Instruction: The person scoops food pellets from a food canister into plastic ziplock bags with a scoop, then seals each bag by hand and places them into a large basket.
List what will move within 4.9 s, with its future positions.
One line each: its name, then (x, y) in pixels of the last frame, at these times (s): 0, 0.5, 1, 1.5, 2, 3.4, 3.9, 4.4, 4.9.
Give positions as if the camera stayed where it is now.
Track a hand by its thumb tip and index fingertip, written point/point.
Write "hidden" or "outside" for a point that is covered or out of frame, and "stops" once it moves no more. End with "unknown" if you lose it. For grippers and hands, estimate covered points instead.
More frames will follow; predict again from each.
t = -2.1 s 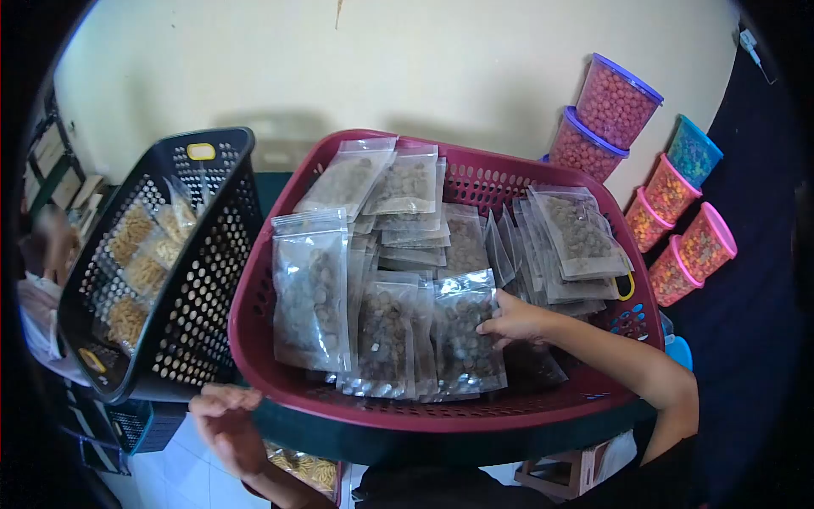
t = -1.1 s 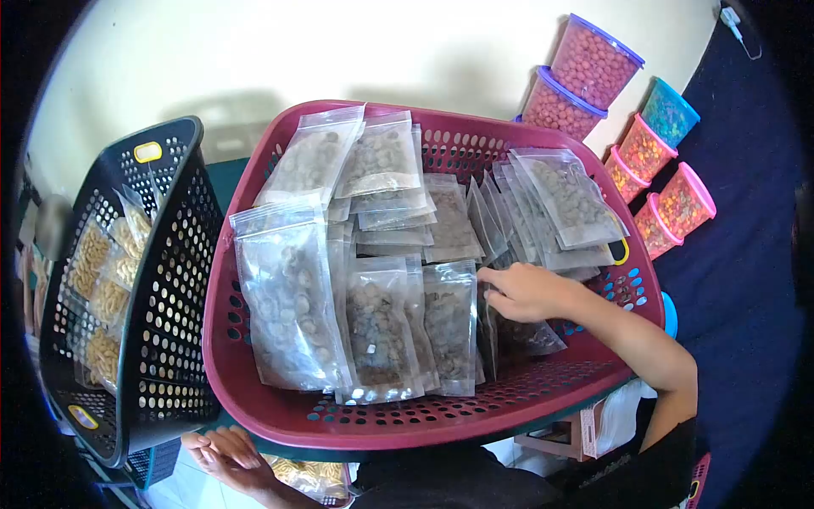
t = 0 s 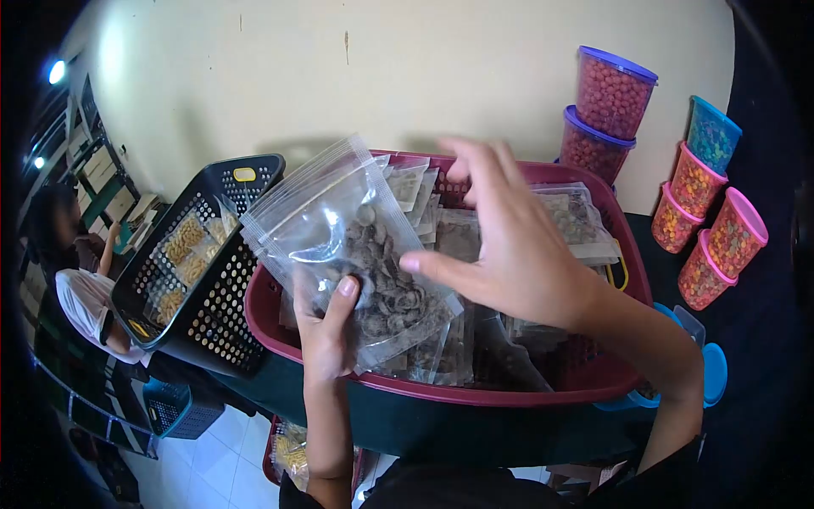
bunch of filled ziplock bags: (354, 255) (240, 321) (253, 323) (309, 298) (408, 286) (375, 296) (409, 283) (420, 304) (401, 308)
small ziplock bag of pellets: hidden (456, 281) (406, 321) hidden hidden hidden hidden hidden hidden
left hand: (351, 280)/(320, 240) (209, 330)/(233, 297) (215, 335)/(238, 300) (270, 324)/(291, 292) (207, 362)/(221, 323) (220, 360)/(230, 330) (230, 373)/(235, 342) (236, 361)/(241, 336) (238, 361)/(243, 337)
right hand: (423, 231)/(448, 141) (466, 285)/(479, 287) (410, 321)/(427, 331) (336, 319)/(345, 305) (410, 284)/(427, 271) (372, 290)/(393, 291) (407, 291)/(425, 282) (421, 308)/(440, 300) (391, 306)/(411, 305)

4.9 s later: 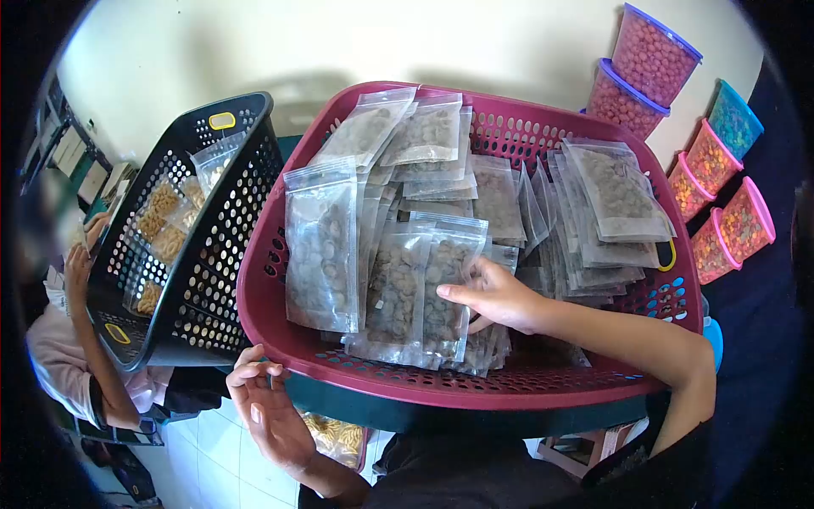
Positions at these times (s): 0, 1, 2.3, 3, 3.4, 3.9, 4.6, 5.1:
bunch of filled ziplock bags: (448, 286) (422, 260) stops
large ziplock bag of pellets: (553, 350) (574, 298) (609, 293) (591, 309) (589, 305) (600, 314) stops
left hand: (256, 411)/(250, 363) (295, 488)/(290, 466) (575, 297)/(582, 295) (564, 303)/(566, 300) (572, 303)/(572, 293) (615, 312)/(624, 286) (567, 423)/(584, 447) (584, 465)/(590, 475)
right hand: (440, 288)/(454, 280) (609, 309)/(614, 307) (652, 303)/(658, 288) (645, 321)/(648, 304) (647, 319)/(651, 305) (651, 316)/(654, 300) (532, 447)/(541, 439) (594, 466)/(600, 455)

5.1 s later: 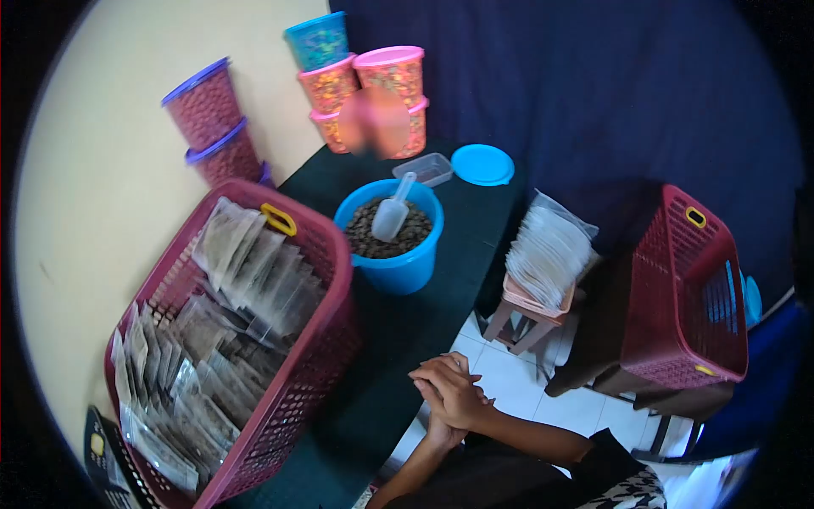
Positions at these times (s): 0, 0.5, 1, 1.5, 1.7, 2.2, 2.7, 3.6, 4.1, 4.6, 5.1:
clear ziplock pouch: hidden hidden hidden hidden hidden (498, 275) (443, 378) (425, 318) (433, 250) (366, 205) (381, 203)
left hand: (456, 372)/(481, 364) (493, 348)/(505, 345) (516, 294)/(517, 298) (528, 285)/(524, 292) (524, 279)/(518, 290) (499, 287)/(483, 272) (378, 418)/(424, 317) (392, 331)/(401, 268) (410, 257)/(403, 217) (348, 273)/(382, 211) (372, 236)/(354, 235)
right hand: (419, 384)/(412, 373) (482, 335)/(480, 329) (525, 279)/(525, 265) (536, 294)/(533, 280) (536, 295)/(534, 280) (523, 223)/(502, 230) (435, 333)/(429, 326) (416, 288)/(387, 274) (424, 233)/(413, 225) (404, 162)/(402, 166) (425, 174)/(425, 178)

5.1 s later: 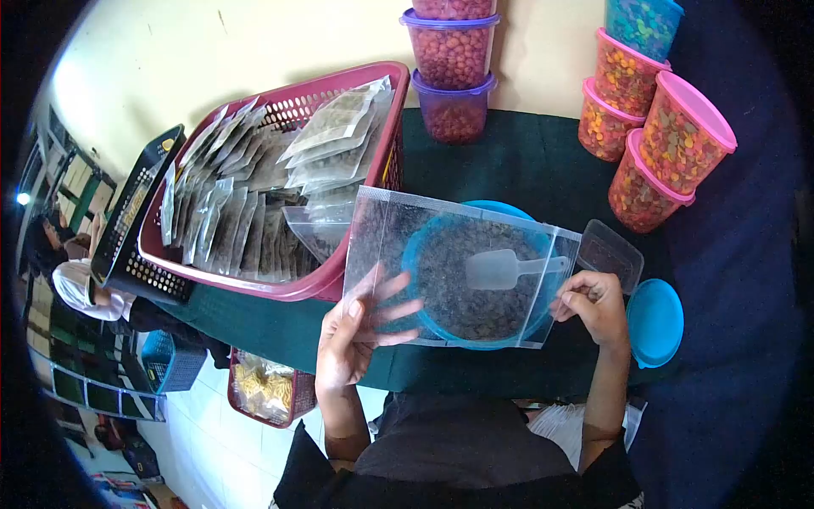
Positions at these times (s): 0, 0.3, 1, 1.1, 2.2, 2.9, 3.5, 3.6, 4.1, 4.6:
clear ziplock pouch: (458, 270) (469, 279) (419, 309) (415, 312) (422, 313) (435, 301) (448, 299) (452, 299) (502, 277) (498, 290)
left hand: (354, 303)/(379, 267) (387, 310)/(381, 281) (461, 341)/(429, 337) (461, 339)/(427, 336) (451, 352)/(441, 349) (475, 376)/(475, 264) (484, 360)/(498, 266) (492, 367)/(512, 280) (439, 332)/(364, 257) (429, 296)/(431, 295)
right hand: (564, 294)/(559, 295) (571, 302)/(567, 306) (454, 326)/(447, 326) (447, 328)/(441, 328) (440, 343)/(462, 334) (481, 309)/(492, 317) (504, 327)/(513, 301) (494, 351)/(494, 318) (596, 310)/(569, 313) (594, 318)/(571, 323)

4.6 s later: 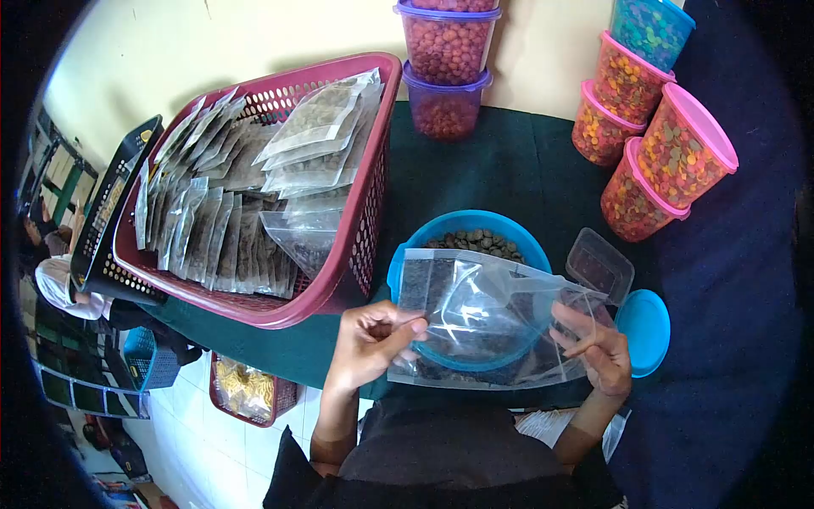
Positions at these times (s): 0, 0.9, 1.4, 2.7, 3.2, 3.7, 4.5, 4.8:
clear ziplock pouch: (493, 318) (465, 324) (468, 323) (392, 353) (404, 376) stops
translucent plastic scoop: hidden hidden hidden (483, 289) (453, 230) (455, 231) (426, 287) (449, 302)
left hand: (419, 323)/(421, 320) (374, 319)/(383, 320) (392, 378)/(335, 324) (408, 399)/(366, 314) (408, 425)/(393, 328) unknown
right hand: (591, 349)/(567, 352) (563, 341)/(541, 348) (557, 338)/(537, 343) (510, 292)/(514, 280) (482, 229)/(484, 225) (483, 232)/(484, 230) (448, 275)/(444, 269) (475, 295)/(477, 289)

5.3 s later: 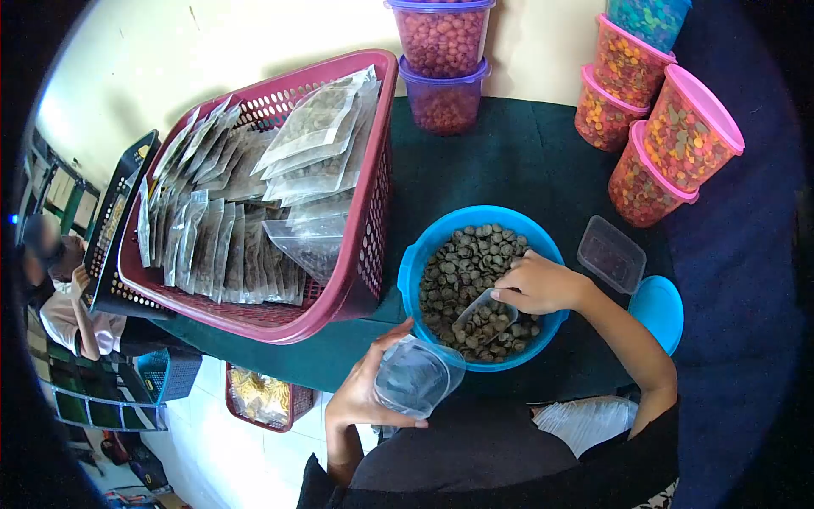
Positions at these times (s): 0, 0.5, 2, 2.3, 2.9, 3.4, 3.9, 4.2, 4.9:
clear ziplock pouch: (418, 377) (417, 354) (386, 366) (420, 370) (423, 373) (428, 374) (413, 375) stops
translucent plastic scoop: (486, 318) (489, 282) (472, 278) (523, 273) (525, 327) (516, 328) (508, 245) (490, 233) (476, 228)
left hand: (422, 429)/(410, 339) (432, 399)/(392, 315) (417, 389)/(361, 338) (444, 389)/(395, 342) (447, 393)/(392, 339) (451, 395)/(400, 340) (422, 401)/(391, 338) (436, 402)/(397, 334) (457, 411)/(380, 346)
right hand: (496, 297)/(505, 301) (503, 249)/(516, 259) (517, 272)/(521, 261) (543, 258)/(550, 251) (534, 294)/(538, 288) (523, 309)/(542, 309) (522, 242)/(538, 233) (502, 232)/(517, 228) (498, 231)/(506, 226)

